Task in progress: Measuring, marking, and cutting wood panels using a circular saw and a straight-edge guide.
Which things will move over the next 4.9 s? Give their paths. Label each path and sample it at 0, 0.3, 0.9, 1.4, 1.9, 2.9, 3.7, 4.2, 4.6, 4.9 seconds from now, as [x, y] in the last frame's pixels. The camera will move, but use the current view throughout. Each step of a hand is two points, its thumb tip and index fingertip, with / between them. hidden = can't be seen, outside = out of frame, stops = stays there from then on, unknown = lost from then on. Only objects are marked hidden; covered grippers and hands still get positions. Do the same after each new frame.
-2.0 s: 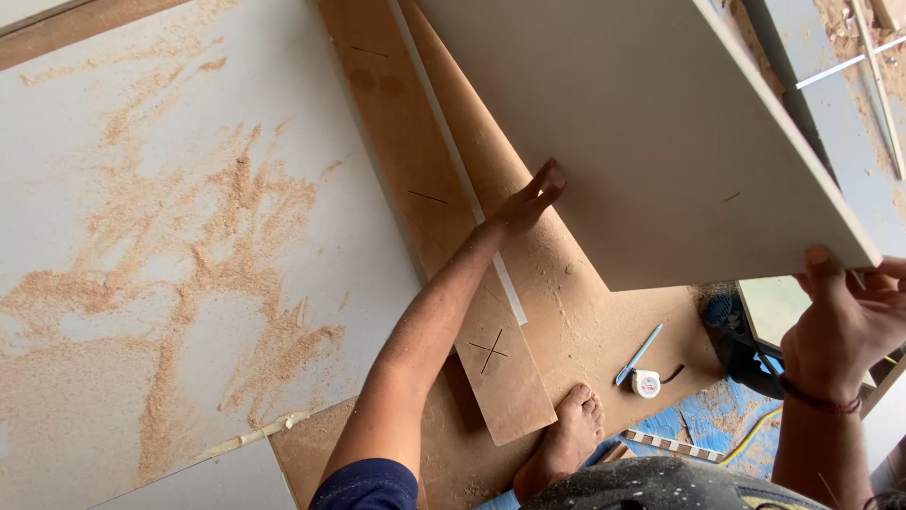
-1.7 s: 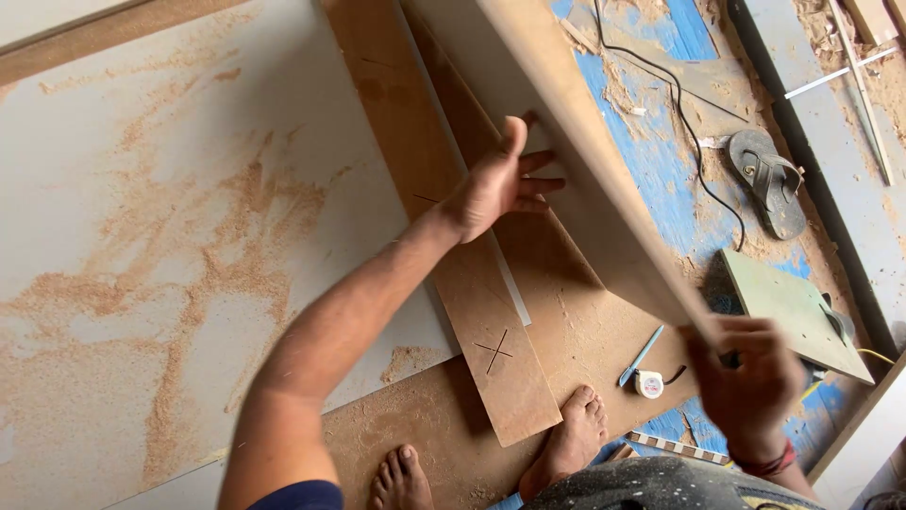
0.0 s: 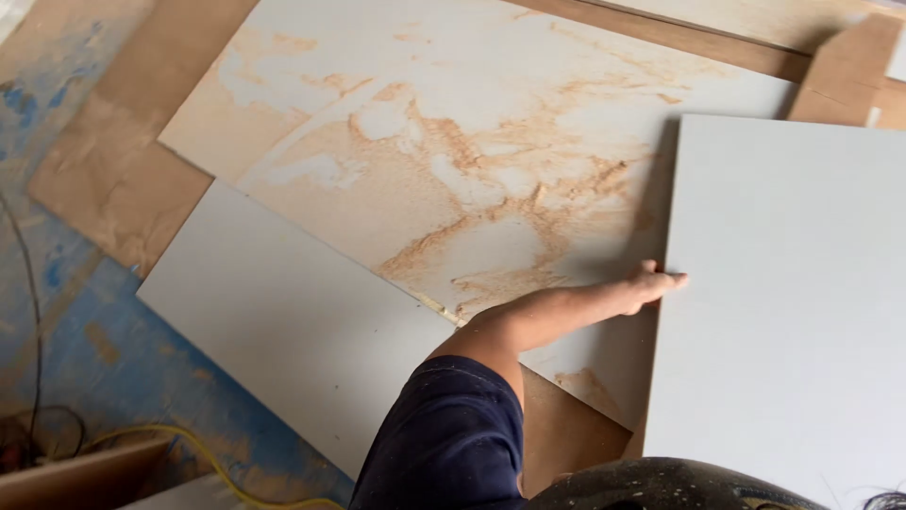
small grey laminated panel: [786, 305] [706, 297] [519, 344] [277, 349] [226, 328] [220, 294] [437, 273] stops
long wooden straight-edge guide: [847, 71] [847, 71] [847, 71] [847, 71] [847, 71] [847, 71] [847, 71] [787, 335] [791, 352] [790, 347]
left hand: [693, 274]/[673, 275] [631, 332]/[611, 319] [444, 419]/[445, 411] [258, 412]/[256, 420] [194, 397]/[165, 409] [188, 369]/[170, 373] [487, 434]/[485, 423] [466, 316]/[468, 301] [667, 398]/[661, 382] [695, 402]/[670, 402]

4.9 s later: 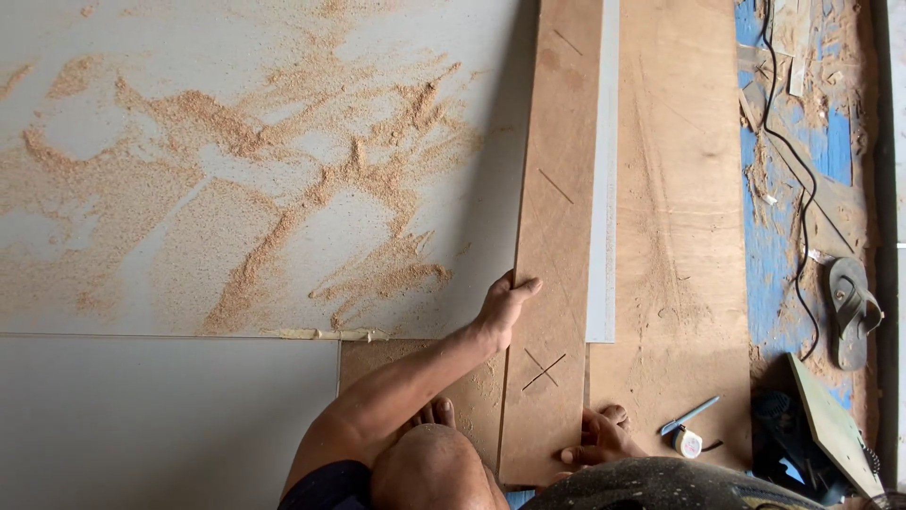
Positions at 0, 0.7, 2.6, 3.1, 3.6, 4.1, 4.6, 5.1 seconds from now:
long wooden straight-edge guide: [552, 227] [306, 369] outside stops
large sawdust-covered laminated sheet: [255, 170] [255, 170] [255, 170] [321, 193] [250, 153] [286, 163] [371, 201] [397, 209]
left hand: [540, 284]/[525, 295] [439, 402]/[432, 387] [192, 314]/[156, 293] [295, 343]/[286, 275] [319, 361]/[295, 274] [328, 346]/[345, 285] [471, 362]/[502, 310] [534, 414]/[549, 323]
right hand: [563, 450]/[561, 412] [607, 337]/[601, 319] [581, 344]/[584, 341] [560, 285]/[557, 280] [516, 261]/[525, 259] [569, 280]/[574, 280] [729, 290]/[722, 296] [758, 278]/[767, 301]

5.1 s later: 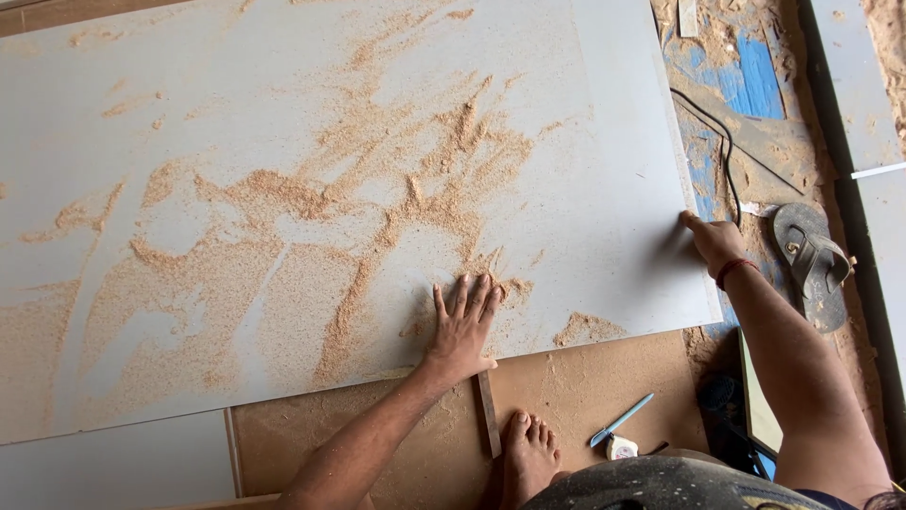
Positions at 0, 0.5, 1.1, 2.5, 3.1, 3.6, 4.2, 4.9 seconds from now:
large sawdust-covered laminated sheet: [326, 198] [370, 194] [319, 308] stops
light blue pen: [621, 419] [621, 419] [621, 419] [583, 425] [538, 385] [530, 333] [553, 313] [669, 261]
blue and white tape measure: [621, 449] [621, 449] [621, 449] [591, 441] [533, 405] [521, 339] [473, 350] [383, 354]
left hand: [490, 373]/[492, 287] [496, 334]/[487, 274] [470, 230]/[458, 191] [617, 378]/[635, 358] [328, 284]/[298, 257] [516, 362]/[512, 324] [487, 356]/[486, 330] [392, 353]/[383, 344]
right hand: [681, 216]/[693, 236] [661, 237]/[678, 216] [642, 368]/[660, 380] [587, 457]/[586, 426] [529, 411]/[537, 408] [515, 343]/[521, 341] [540, 333]/[539, 337] [650, 262]/[647, 263]

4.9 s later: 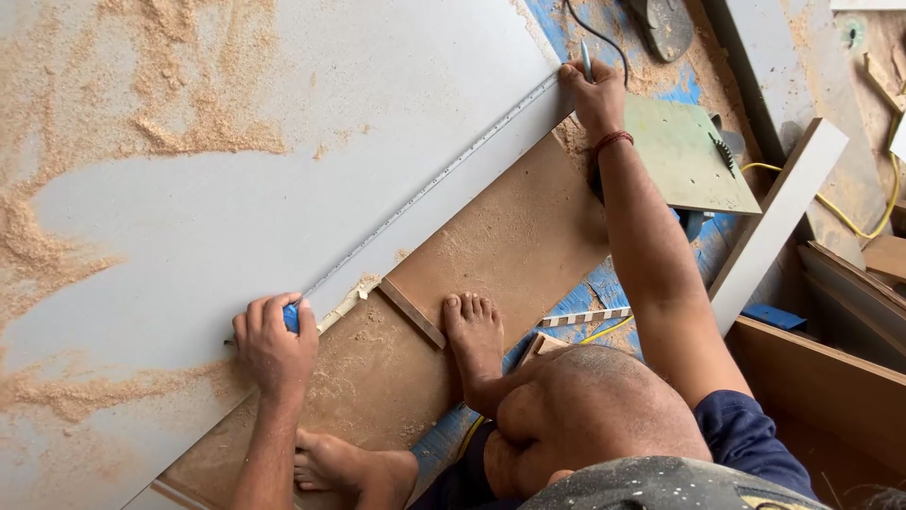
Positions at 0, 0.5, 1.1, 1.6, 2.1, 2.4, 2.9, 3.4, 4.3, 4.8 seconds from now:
light blue pen: [586, 61] [568, 59] [452, 130] [426, 215] [418, 244] [419, 243] [419, 243] [418, 243] [448, 246] [450, 341]
left hand: [305, 306]/[292, 300] [314, 305]/[310, 296] [314, 309]/[311, 306] [310, 308]/[307, 308] [309, 311]/[308, 311] [309, 313]/[307, 313] [308, 316]/[306, 313] [308, 315]/[306, 310] [306, 311]/[306, 304] [308, 306]/[305, 299]
right hand: [565, 67]/[563, 70] [549, 64]/[551, 65] [469, 134]/[448, 100] [391, 246]/[386, 250] [384, 255]/[386, 251] [384, 254]/[387, 251] [383, 256]/[388, 251] [383, 253]/[386, 251] [409, 254]/[404, 257] [415, 350]/[416, 343]

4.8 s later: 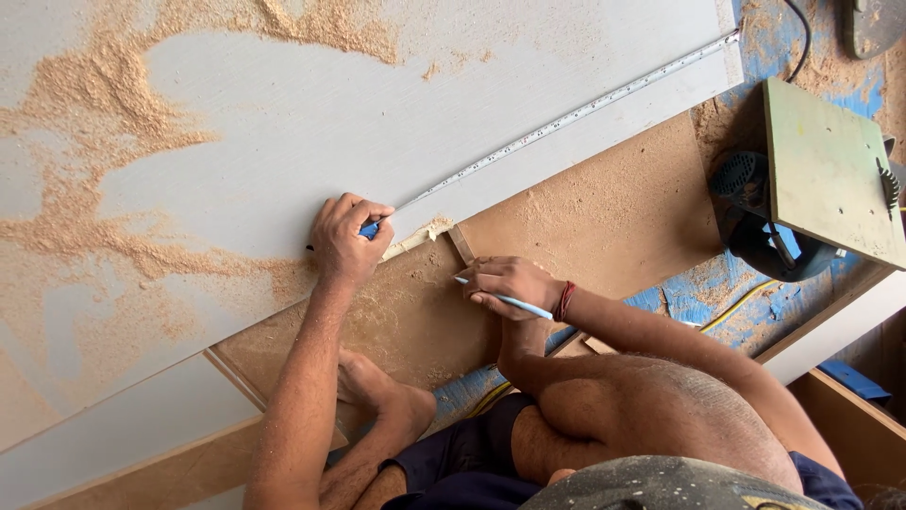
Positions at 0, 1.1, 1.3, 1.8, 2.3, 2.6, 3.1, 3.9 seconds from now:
light blue pen: [510, 300] [669, 149] [659, 146] [274, 204] [166, 78] [222, 71] outside outside
blue and white tape measure: [368, 228] [303, 210] [251, 244] [186, 270] [156, 270] [161, 273] [180, 267] [231, 251]
left hand: [384, 219]/[384, 211] [305, 185]/[304, 179] [225, 221]/[221, 216] [133, 258]/[133, 256] [105, 270]/[106, 269] [111, 278]/[115, 278] [139, 267]/[141, 268] [203, 243]/[208, 243]
right hand: [475, 297]/[475, 291] [618, 143]/[680, 95] [604, 139]/[679, 89] [230, 216]/[218, 151] [179, 52]/outside [183, 37]/outside outside outside

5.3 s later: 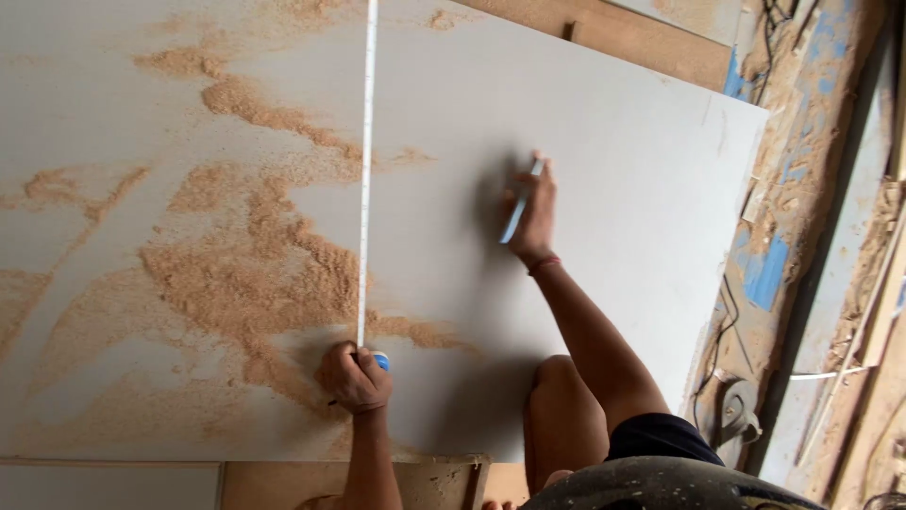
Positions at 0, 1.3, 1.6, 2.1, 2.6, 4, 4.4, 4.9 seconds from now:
light blue pen: [520, 205] [564, 194] [564, 194] [566, 193] [571, 197] [666, 73] [656, 74] [640, 84]
blue and white tape measure: [377, 363] [472, 64] [487, 60] [455, 48] [464, 45] [457, 48] [448, 52] [441, 65]
left hand: [361, 347]/[358, 346] [491, 68]/[482, 68] [504, 63]/[495, 61] [469, 47]/[464, 47] [486, 33]/[484, 26] [482, 38]/[482, 31] [473, 38]/[472, 34] [465, 52]/[462, 47]
right hand: [514, 192]/[536, 164] [565, 182]/[569, 171] [564, 182]/[567, 172] [565, 180]/[566, 169] [570, 183]/[575, 170] [627, 45]/[627, 52] [618, 45]/[619, 54] [604, 60]/[604, 65]

